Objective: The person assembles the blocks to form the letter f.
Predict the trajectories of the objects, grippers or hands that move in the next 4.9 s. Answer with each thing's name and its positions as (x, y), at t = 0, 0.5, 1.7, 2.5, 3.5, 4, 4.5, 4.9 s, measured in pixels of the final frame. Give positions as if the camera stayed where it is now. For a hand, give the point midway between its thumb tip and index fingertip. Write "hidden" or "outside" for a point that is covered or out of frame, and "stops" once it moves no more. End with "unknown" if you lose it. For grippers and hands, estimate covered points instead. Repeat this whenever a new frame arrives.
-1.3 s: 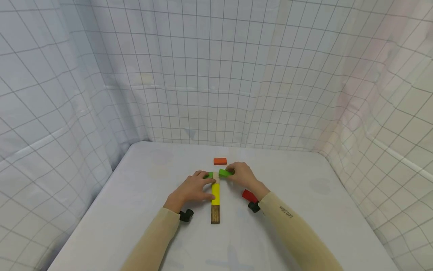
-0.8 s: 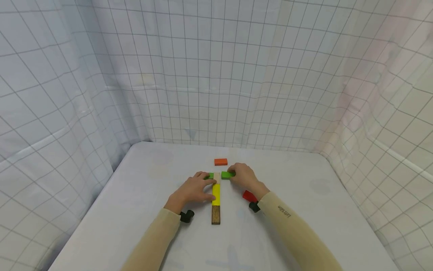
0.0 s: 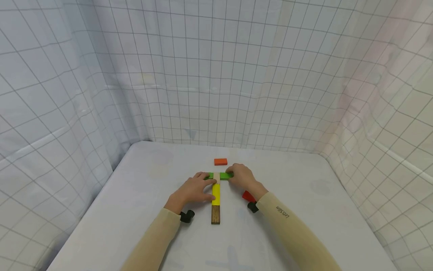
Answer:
right hand: (221, 176) (221, 176) (221, 176) (222, 164) stops

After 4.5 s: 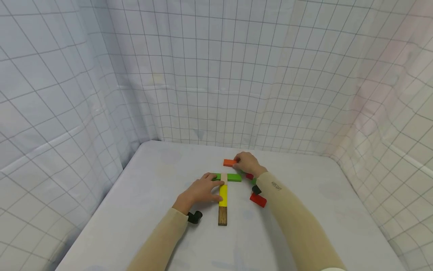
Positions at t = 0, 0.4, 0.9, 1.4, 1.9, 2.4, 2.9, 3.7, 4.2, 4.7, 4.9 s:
right hand: (227, 164) (227, 163) (227, 164) (225, 161) (222, 157) (220, 156) (219, 157) (216, 161) (215, 163) stops

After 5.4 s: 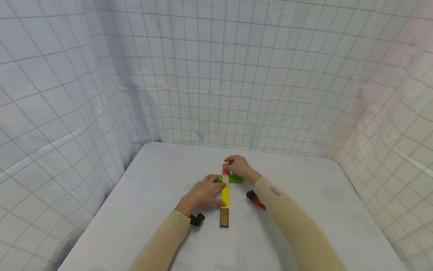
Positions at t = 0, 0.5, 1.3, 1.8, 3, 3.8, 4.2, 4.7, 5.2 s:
long red block: (260, 203) (260, 203) (260, 203) (260, 203) (260, 198) (260, 198) (261, 197) (261, 193) (260, 185)
right hand: (218, 164) (224, 159) (238, 167) (245, 179) (249, 201) (249, 201) (250, 198) (250, 194) (249, 187)

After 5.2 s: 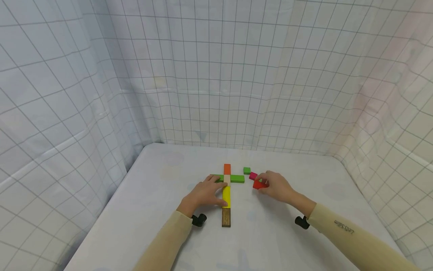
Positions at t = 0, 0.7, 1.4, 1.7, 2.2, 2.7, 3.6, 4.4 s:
long red block: (260, 184) (255, 173) (248, 158) (246, 154) (241, 151) (236, 155) (233, 160) (233, 160)
right hand: (250, 186) (246, 172) (238, 160) (237, 156) (233, 153) (229, 156) (227, 161) (225, 161)

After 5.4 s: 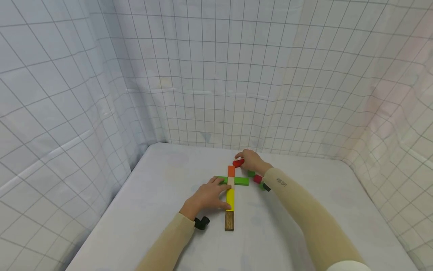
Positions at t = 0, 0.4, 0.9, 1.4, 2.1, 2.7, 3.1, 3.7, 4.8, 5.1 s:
small green square block: (252, 174) (252, 174) (252, 174) (252, 174) (252, 174) (252, 173) (251, 173) (252, 173) (253, 166) (253, 165)
right hand: (232, 162) (235, 160) (241, 161) (244, 170) (243, 172) (244, 173) (243, 173) (244, 173) (245, 167) (245, 166)

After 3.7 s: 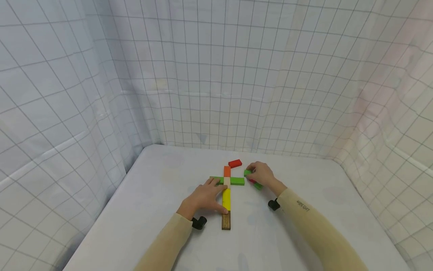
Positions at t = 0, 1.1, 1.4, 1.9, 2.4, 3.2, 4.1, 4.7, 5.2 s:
small green square block: (248, 172) (248, 166) (248, 165) stops
right hand: (239, 173) (240, 167) (240, 166) (240, 164) (239, 164) (239, 163) (239, 161) (242, 160) (245, 166)

